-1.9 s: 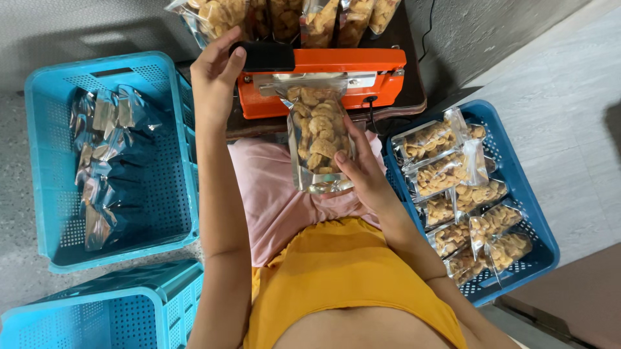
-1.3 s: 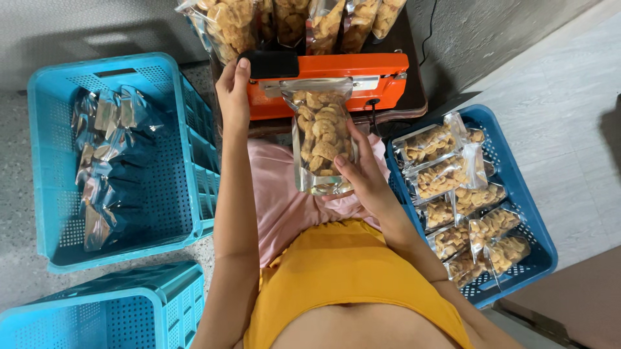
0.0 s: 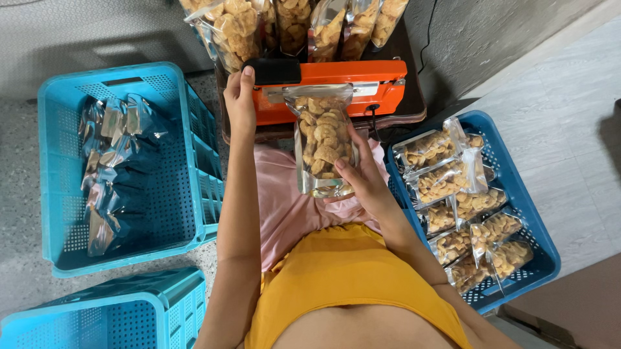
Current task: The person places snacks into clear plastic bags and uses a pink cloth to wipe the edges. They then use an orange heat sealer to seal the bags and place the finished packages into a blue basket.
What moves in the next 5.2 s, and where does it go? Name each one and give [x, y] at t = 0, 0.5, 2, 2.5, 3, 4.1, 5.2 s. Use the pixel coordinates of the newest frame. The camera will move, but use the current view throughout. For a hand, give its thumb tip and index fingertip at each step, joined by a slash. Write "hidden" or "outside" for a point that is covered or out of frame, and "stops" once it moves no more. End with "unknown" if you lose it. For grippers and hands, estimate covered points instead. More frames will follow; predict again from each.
clear snack pouch: [323, 141] [323, 141] [485, 188] [459, 214] [468, 219] stops
clear snack pouch: [234, 34] [234, 34] [223, 41] [245, 77] [285, 140] [315, 143] [318, 146]
left hand: [248, 69]/[252, 86] [248, 69]/[252, 86] [196, 36]/[195, 21] unknown
right hand: [338, 163]/[347, 127] [339, 162]/[348, 128] [480, 206]/[497, 197] [452, 224]/[479, 220] [434, 216]/[452, 201] [335, 138]/[323, 135] [335, 136]/[317, 138]

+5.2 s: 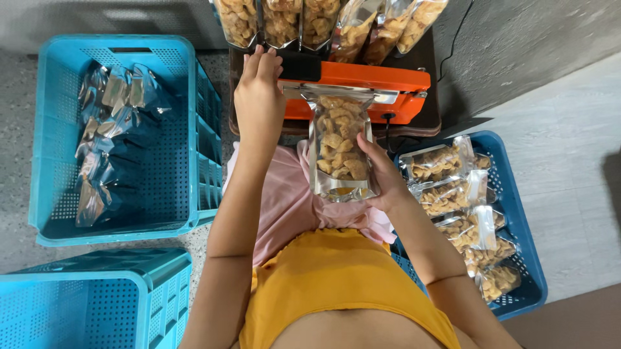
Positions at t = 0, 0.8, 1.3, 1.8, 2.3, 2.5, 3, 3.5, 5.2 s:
clear snack pouch: [341, 143] [342, 144] [342, 144] [344, 144] [343, 145] [345, 148] [427, 169] [519, 272] [484, 264]
clear snack pouch: [351, 32] [351, 32] [351, 32] [351, 32] [351, 32] [351, 32] [351, 32] [348, 28] [341, 141]
left hand: [271, 77]/[274, 58] [269, 73]/[272, 57] [269, 74]/[273, 57] [269, 73]/[273, 55] [277, 68]/[278, 59] [281, 57]/[284, 53] [387, 27]/[371, 4] outside [319, 24]/[318, 21]
right hand: [362, 136]/[340, 135] [361, 138]/[343, 135] [361, 138]/[342, 134] [361, 142]/[364, 117] [351, 148]/[368, 111] [347, 152]/[370, 113] [420, 185]/[458, 146] [503, 271]/[539, 281] [368, 141]/[361, 123]

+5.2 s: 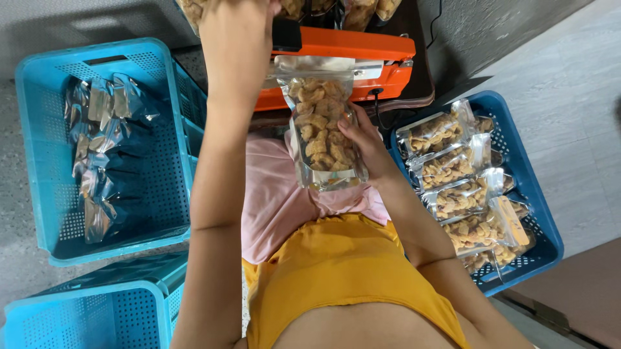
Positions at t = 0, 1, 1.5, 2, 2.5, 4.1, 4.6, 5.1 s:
clear snack pouch: [323, 124] [325, 128] [324, 130] [324, 131] [324, 131] [458, 175] [511, 254] [509, 262]
clear snack pouch: [359, 15] [359, 15] [359, 15] [359, 15] [359, 15] [376, 7] hidden hidden
left hand: [269, 2]/outside [257, 53]/[260, 44] [257, 54]/[259, 42] [258, 55]/[259, 44] [258, 52]/[259, 44] outside unknown
right hand: [345, 122]/[338, 103] [344, 119]/[338, 100] [343, 120]/[338, 99] [343, 122]/[338, 99] [344, 120]/[340, 99] [468, 197]/[472, 160] [514, 266]/[513, 251] [509, 267]/[548, 281]

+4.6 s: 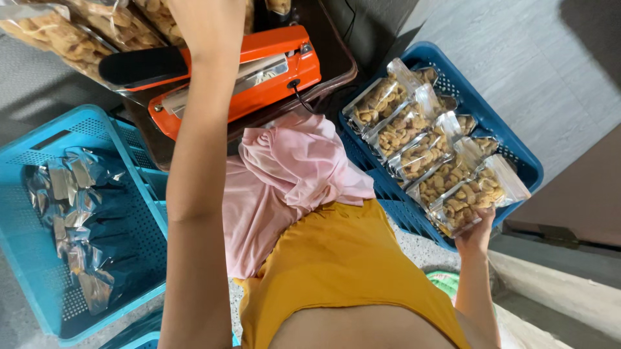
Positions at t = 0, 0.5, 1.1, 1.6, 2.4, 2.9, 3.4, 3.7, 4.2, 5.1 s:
clear snack pouch: [475, 197] [478, 205] [474, 217] stops
clear snack pouch: hidden hidden [256, 118] [246, 145] [241, 144] [241, 144] [240, 146] [241, 146] [243, 144] [247, 142]
right hand: [484, 207]/[482, 193] [483, 209]/[521, 211] [297, 149]/[280, 97] [267, 149]/[261, 125] [259, 140]/[254, 117] [258, 143]/[255, 117] [255, 148]/[254, 120] [255, 150]/[256, 119] stops

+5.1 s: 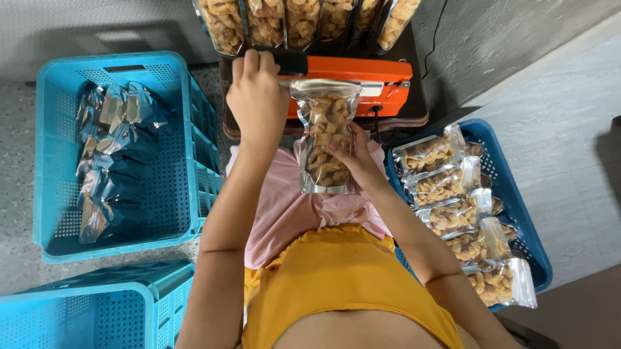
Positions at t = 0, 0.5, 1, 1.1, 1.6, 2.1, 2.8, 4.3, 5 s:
clear snack pouch: [327, 138] [381, 155] [503, 166] [505, 163] [489, 161] [498, 151] [487, 141] hidden [468, 137]
clear snack pouch: [397, 23] [397, 23] [397, 23] [397, 23] [397, 23] [397, 23] [397, 23] [493, 16] [330, 145]
left hand: [271, 69]/[270, 67] [355, 129]/[352, 122] [453, 183]/[461, 168] [449, 189]/[457, 174] [435, 180]/[444, 174] [441, 173]/[448, 149] [426, 178]/[446, 157] [371, 25]/[374, 5] [274, 58]/[278, 51]
right hand: [333, 145]/[343, 122] [387, 179]/[395, 145] [486, 190]/[496, 155] [502, 187]/[505, 153] [473, 146]/[479, 129] [503, 132]/[522, 140] [493, 135]/[516, 133] [463, 43]/[503, 5] [342, 137]/[322, 133]

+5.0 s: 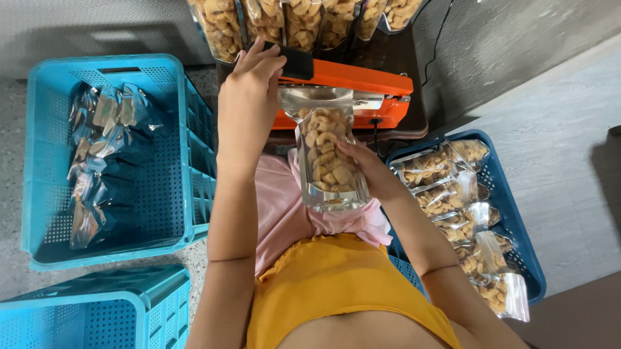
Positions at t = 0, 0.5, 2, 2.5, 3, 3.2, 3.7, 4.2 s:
orange heat sealer: [330, 95] [329, 97] [328, 97] [328, 96] [327, 96] [327, 95] [332, 92] [363, 94]
clear snack pouch: [327, 150] [329, 152] [328, 152] [328, 151] [327, 151] [328, 151] [325, 147] [402, 177]
left hand: [275, 66]/[280, 59] [270, 77]/[272, 69] [268, 85]/[272, 76] [269, 84]/[272, 77] [269, 84]/[273, 76] [269, 84]/[273, 76] [278, 70]/[282, 60] [350, 107]/[359, 95]
right hand: [340, 143]/[319, 139] [341, 138]/[324, 127] [338, 139]/[327, 123] [338, 139]/[328, 121] [338, 140]/[328, 121] [338, 141]/[327, 123] [333, 150]/[332, 129] [426, 182]/[405, 161]

